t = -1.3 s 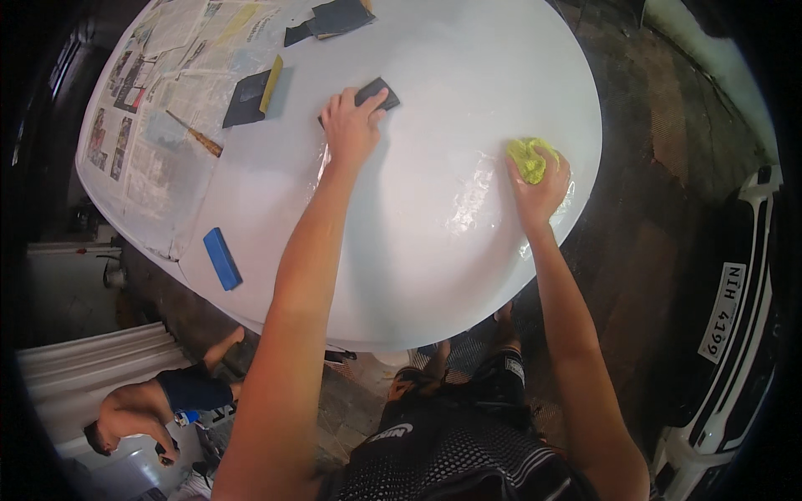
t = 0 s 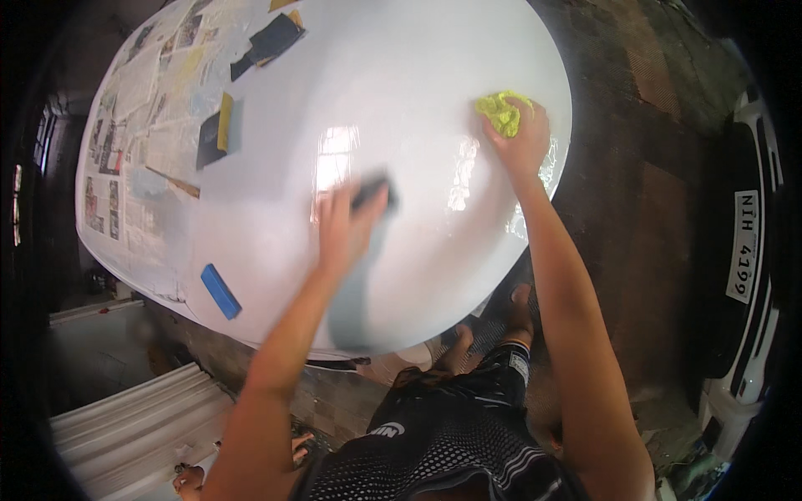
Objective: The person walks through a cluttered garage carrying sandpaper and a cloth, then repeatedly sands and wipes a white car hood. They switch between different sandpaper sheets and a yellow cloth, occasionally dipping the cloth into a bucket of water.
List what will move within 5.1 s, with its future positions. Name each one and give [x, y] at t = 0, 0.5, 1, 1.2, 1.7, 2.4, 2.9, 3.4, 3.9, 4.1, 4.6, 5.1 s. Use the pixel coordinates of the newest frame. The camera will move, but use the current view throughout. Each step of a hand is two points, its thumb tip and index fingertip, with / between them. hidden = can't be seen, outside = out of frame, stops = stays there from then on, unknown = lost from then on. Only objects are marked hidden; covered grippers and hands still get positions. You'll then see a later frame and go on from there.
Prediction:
black sandpaper block: [361, 199] [380, 130] [396, 88] [381, 265] [385, 291] [314, 167] [302, 212] [231, 204] [247, 188] [364, 288] [340, 234] [392, 296]
yellow cloth: [501, 113] [497, 113] [506, 106] [512, 104] [515, 105] [518, 100] [499, 118] [495, 115] [493, 116] [505, 118] [498, 124] [493, 122]
left hand: [372, 206]/[382, 191] [377, 155]/[393, 135] [407, 115]/[410, 96] [408, 267]/[416, 252] [407, 281]/[420, 266] [333, 174]/[327, 160] [321, 216]/[316, 197] [265, 207]/[254, 193] [283, 197]/[273, 183] [370, 270]/[373, 251] [347, 222]/[348, 200] [403, 279]/[413, 260]
right hand: [484, 118]/[508, 99] [479, 124]/[499, 100] [490, 111]/[513, 95] [498, 110]/[522, 96] [498, 108]/[523, 93] [500, 103]/[523, 90] [482, 125]/[502, 106] [483, 125]/[503, 105] [480, 126]/[499, 105] [488, 128]/[506, 108] [484, 135]/[500, 114] [472, 130]/[498, 110]

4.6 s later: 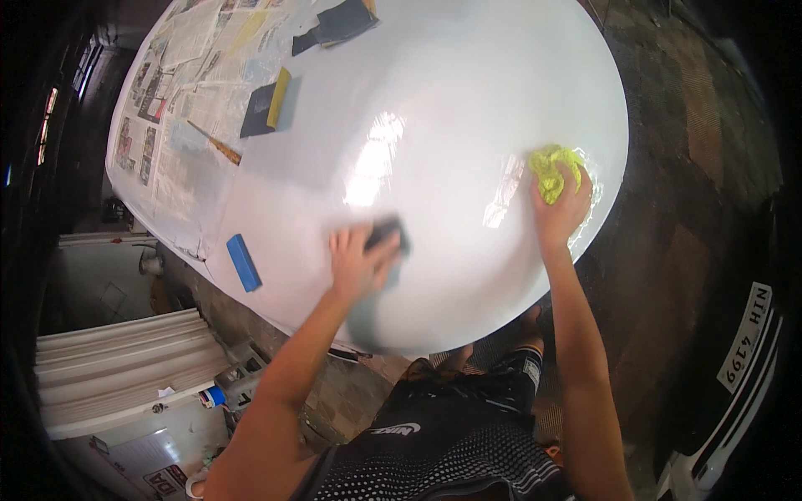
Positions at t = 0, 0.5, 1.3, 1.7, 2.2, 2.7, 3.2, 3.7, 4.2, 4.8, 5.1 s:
black sandpaper block: [375, 240] [410, 310] [504, 138] [492, 250] [467, 277] [562, 173] [499, 256] [451, 292] [572, 146] [556, 175] [530, 204]
yellow cloth: [553, 170] [548, 168] [576, 284] [608, 380] [585, 409] [551, 438] [573, 428] [557, 439] [536, 444] [530, 437] [575, 439]
left hand: [383, 230]/[389, 210] [424, 296]/[439, 281] [518, 173]/[526, 158] [503, 265]/[519, 258] [478, 296]/[494, 289] [570, 198]/[585, 194] [496, 285]/[514, 282] [448, 311]/[471, 314] [573, 168]/[590, 166] [558, 194]/[573, 192] [534, 225]/[551, 222]
right hand: [535, 177]/[557, 162] [526, 170]/[556, 158] [576, 280]/[585, 280] [612, 371]/[614, 370] [587, 407]/[589, 406] [554, 435]/[557, 437] [576, 428]/[577, 428] [560, 438]/[560, 438] [544, 440]/[545, 439] [535, 434]/[537, 434] [575, 434]/[577, 434]

